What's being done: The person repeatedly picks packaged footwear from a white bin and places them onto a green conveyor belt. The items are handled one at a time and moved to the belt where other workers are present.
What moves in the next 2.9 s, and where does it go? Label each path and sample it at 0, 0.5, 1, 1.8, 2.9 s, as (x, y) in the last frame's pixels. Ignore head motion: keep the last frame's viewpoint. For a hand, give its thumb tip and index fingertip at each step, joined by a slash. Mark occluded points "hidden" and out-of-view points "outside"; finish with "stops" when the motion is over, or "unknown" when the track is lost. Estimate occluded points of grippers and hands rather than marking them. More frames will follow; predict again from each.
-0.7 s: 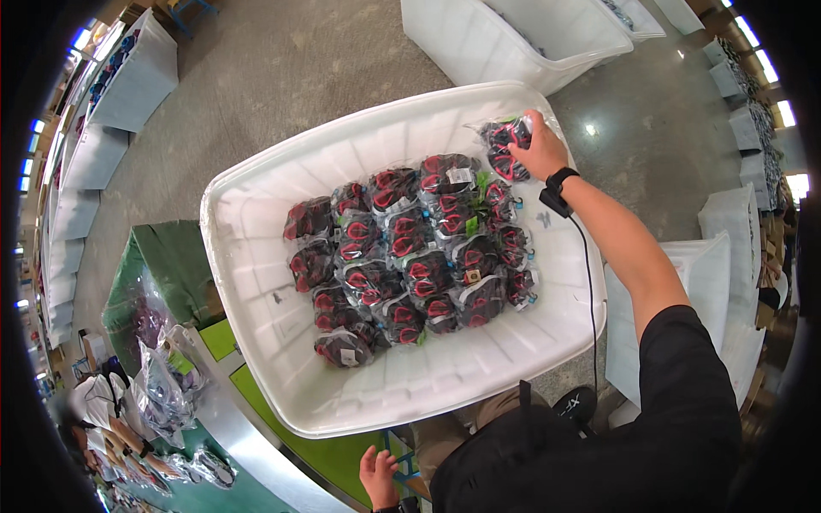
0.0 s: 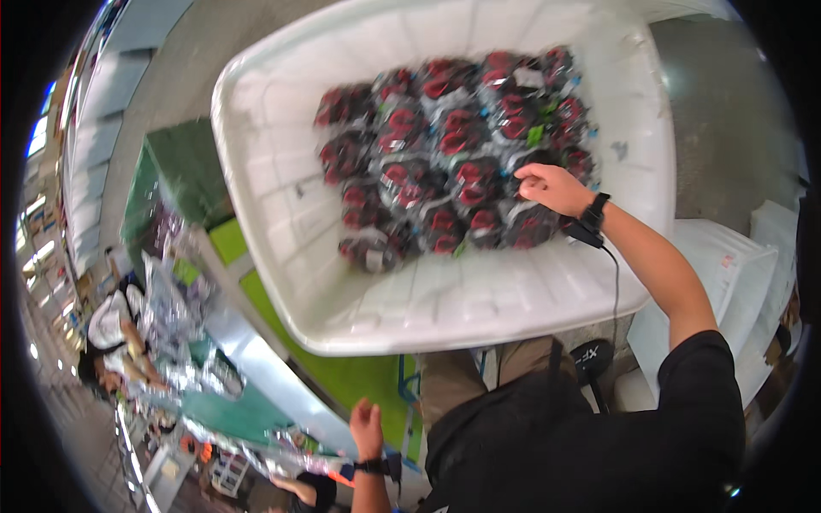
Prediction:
blue-framed stool: (443, 382) (443, 382) (444, 411) (413, 369) hidden
left hand: (376, 409)/(366, 401) (318, 409)/(289, 399) (323, 411)/(290, 406) (325, 407)/(289, 399) (298, 433)/(291, 429)
right hand: (525, 189)/(520, 177) (458, 387)/(458, 384) (447, 408)/(450, 407) (409, 369)/(408, 360) (282, 394)/(276, 384)

